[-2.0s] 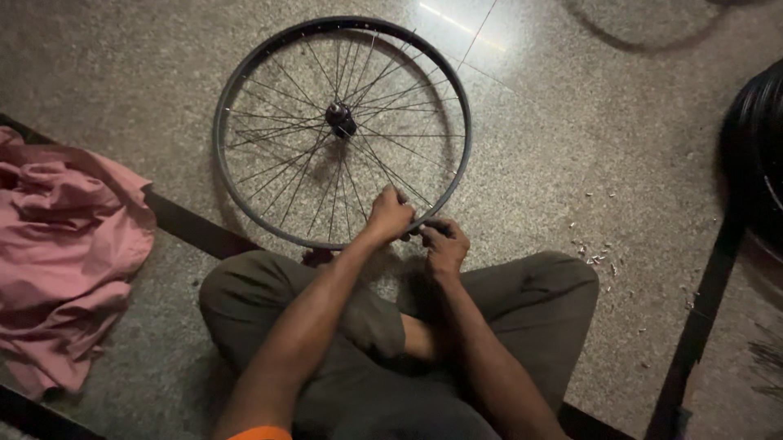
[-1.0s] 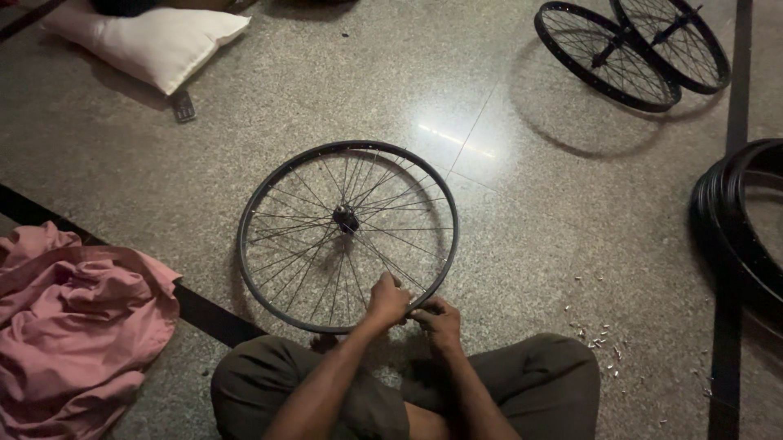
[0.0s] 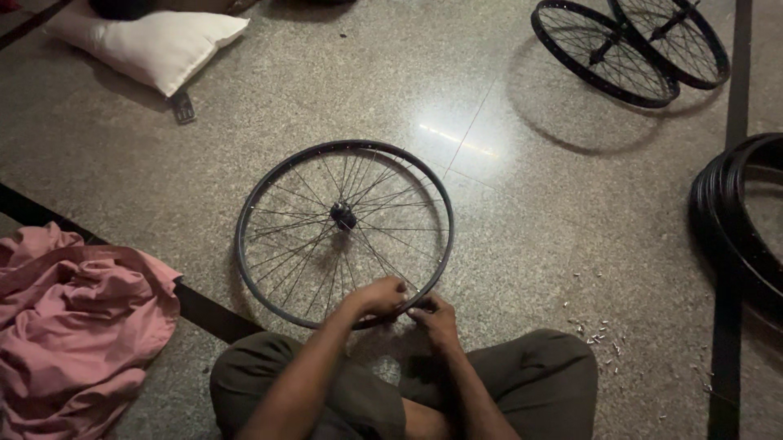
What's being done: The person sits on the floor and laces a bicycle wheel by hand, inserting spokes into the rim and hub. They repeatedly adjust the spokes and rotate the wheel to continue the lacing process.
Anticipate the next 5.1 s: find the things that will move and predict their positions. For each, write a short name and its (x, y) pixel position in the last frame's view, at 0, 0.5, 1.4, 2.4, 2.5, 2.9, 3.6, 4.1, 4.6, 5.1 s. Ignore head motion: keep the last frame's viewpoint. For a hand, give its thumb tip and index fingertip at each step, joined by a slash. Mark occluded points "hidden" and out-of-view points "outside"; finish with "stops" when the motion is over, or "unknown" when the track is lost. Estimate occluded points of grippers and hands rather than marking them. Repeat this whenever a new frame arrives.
partly laced black bicycle wheel: (344, 224) (343, 226) (355, 234) (359, 234) (359, 233) (361, 235) (355, 229) (355, 220) stops
left hand: (405, 302)/(399, 301) (407, 298)/(399, 301) (393, 328)/(380, 329) (399, 330)/(386, 330) (399, 327)/(387, 325) (405, 323)/(401, 321) (419, 298)/(418, 294) (424, 287)/(421, 295) stops
right hand: (412, 312)/(413, 306) (411, 310)/(411, 305) (412, 342)/(418, 345) (425, 291)/(424, 287) (423, 292)/(423, 290) (425, 290)/(423, 290) (446, 297)/(445, 291) (426, 308)/(426, 302) (429, 304)/(431, 299) (428, 302)/(429, 296)

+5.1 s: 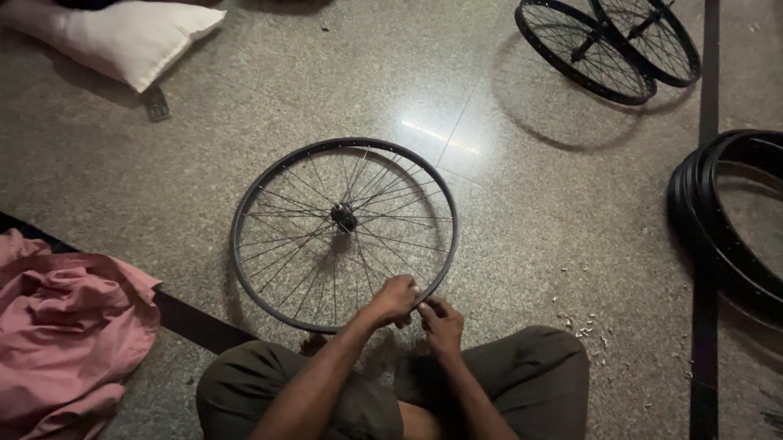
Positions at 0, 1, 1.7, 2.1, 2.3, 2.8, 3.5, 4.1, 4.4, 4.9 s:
partly laced black bicycle wheel: (345, 224) (342, 224) (343, 225) (341, 229) (351, 238) (349, 241) (345, 235) (343, 230) stops
left hand: (419, 290)/(416, 297) (412, 295)/(406, 296) (413, 295)/(405, 300) (405, 309)/(396, 312) (392, 330)/(385, 333) (392, 337)/(379, 346) (372, 317)/(361, 315) (366, 217)/(372, 228) (365, 225)/(368, 226) (353, 240)/(360, 237)
right hand: (421, 305)/(422, 300) (419, 303)/(419, 301) (419, 306)/(418, 304) (464, 295)/(461, 289) (461, 288)/(457, 280) (443, 288)/(441, 280) (414, 295)/(413, 294) (417, 292)/(418, 291) (419, 292)/(418, 292) (439, 292)/(439, 292)

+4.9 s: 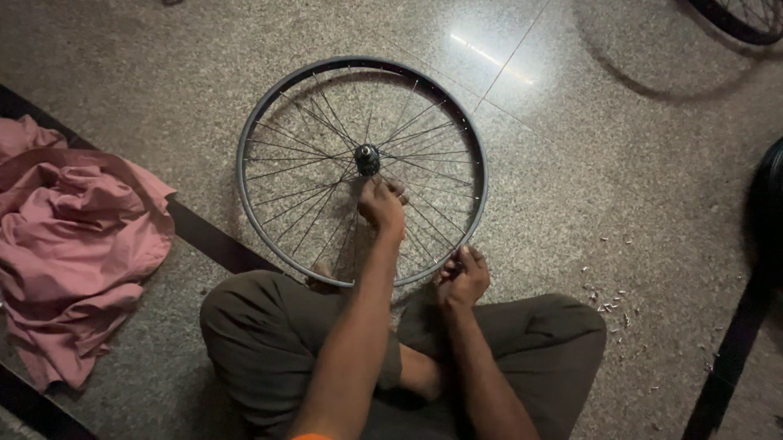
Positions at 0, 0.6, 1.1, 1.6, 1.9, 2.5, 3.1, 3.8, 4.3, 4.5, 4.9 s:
left hand: (381, 179)/(389, 177) (386, 164)/(387, 166) (403, 214)/(399, 203) (421, 257)/(416, 249) (432, 248)/(425, 237) (433, 247)/(424, 237) (433, 247)/(424, 238) (442, 254)/(430, 253) (444, 251)/(434, 252) stops
right hand: (467, 248)/(467, 248) (465, 249)/(465, 251) (474, 249)/(473, 248) (463, 253)/(462, 252) (444, 265)/(443, 263) (442, 268)/(445, 264) (438, 269)/(440, 266) (439, 267)/(441, 257) (447, 263)/(448, 261) stops

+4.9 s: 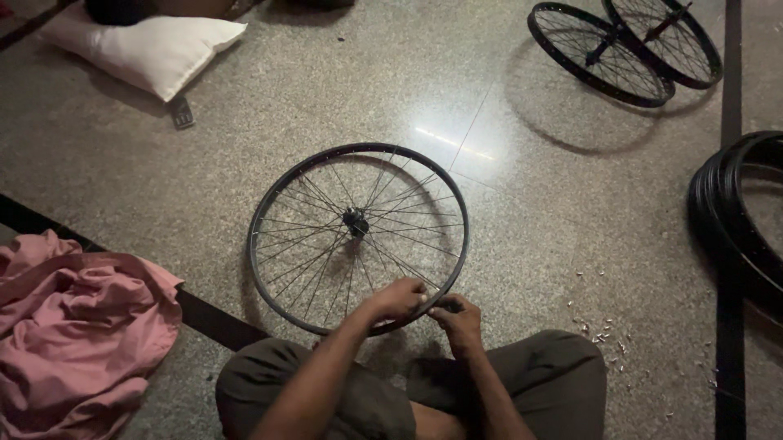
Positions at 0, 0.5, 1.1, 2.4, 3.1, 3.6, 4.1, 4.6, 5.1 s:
partly laced black bicycle wheel: (356, 229) (355, 225) (350, 231) (345, 236) (343, 228) (340, 228) (341, 232) stops
left hand: (428, 299)/(421, 301) (429, 293)/(420, 296) (417, 307)/(407, 310) (415, 301)/(413, 306) (413, 292)/(414, 297) (414, 289)/(414, 294) (417, 292)/(414, 300) stops
right hand: (431, 310)/(433, 304) (431, 310)/(431, 305) (458, 301)/(457, 294) (445, 301)/(442, 294) (414, 314)/(413, 309) (417, 310)/(417, 306) (422, 307)/(424, 302) (421, 306)/(424, 299) (421, 305)/(418, 297)

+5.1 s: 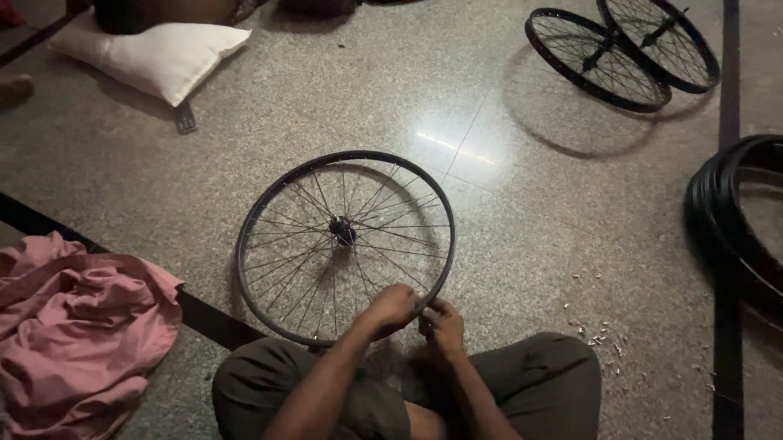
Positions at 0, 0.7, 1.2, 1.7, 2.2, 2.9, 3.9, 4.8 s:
partly laced black bicycle wheel: (344, 238) (346, 239) (347, 238) (346, 235) (348, 233) (349, 231) (336, 226) (331, 227)
left hand: (421, 295)/(413, 306) (419, 302)/(413, 308) (422, 302)/(415, 306) (410, 324)/(408, 318) (398, 321)/(378, 336) (373, 328)/(370, 326) (352, 255)/(347, 246) (353, 238)/(361, 251)
right hand: (424, 308)/(421, 301) (426, 313)/(426, 304) (427, 312)/(428, 306) (442, 302)/(435, 296) (442, 297)/(436, 299) (455, 280)/(452, 290) (386, 219)/(391, 236) (369, 232)/(379, 231)

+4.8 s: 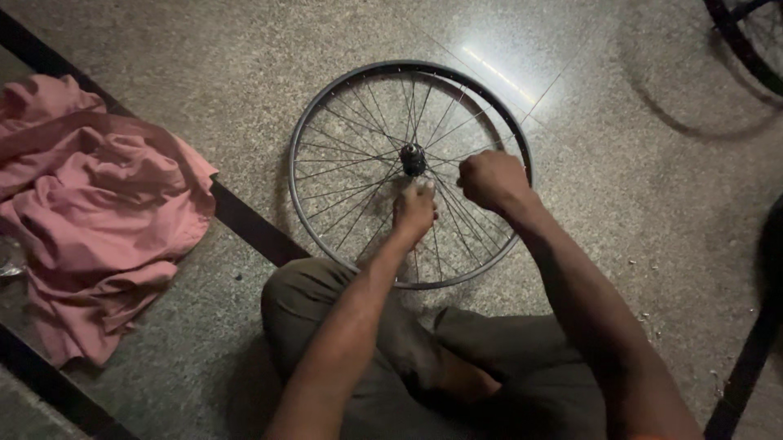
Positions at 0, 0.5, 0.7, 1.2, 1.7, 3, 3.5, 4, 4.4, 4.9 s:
partly laced black bicycle wheel: (412, 165) (418, 166) (416, 167) (417, 168) (416, 168) (431, 160) (428, 162) (429, 162) (427, 165) (423, 166)
left hand: (432, 182)/(435, 198) (429, 199)/(426, 198) (429, 202)/(425, 199) (428, 203)/(424, 198) (427, 200)/(421, 195) (480, 252)/(472, 263) (481, 249)/(472, 253) (480, 252)/(471, 262) (479, 253)/(473, 261) (475, 261)/(468, 256)
right hand: (460, 183)/(469, 184) (442, 191)/(454, 187) (447, 190)/(453, 188) (497, 169)/(514, 168) (446, 191)/(453, 194) (488, 280)/(490, 278) (481, 279)/(486, 274) (481, 279)/(483, 275) (479, 274)/(493, 273) (476, 280)/(490, 279)

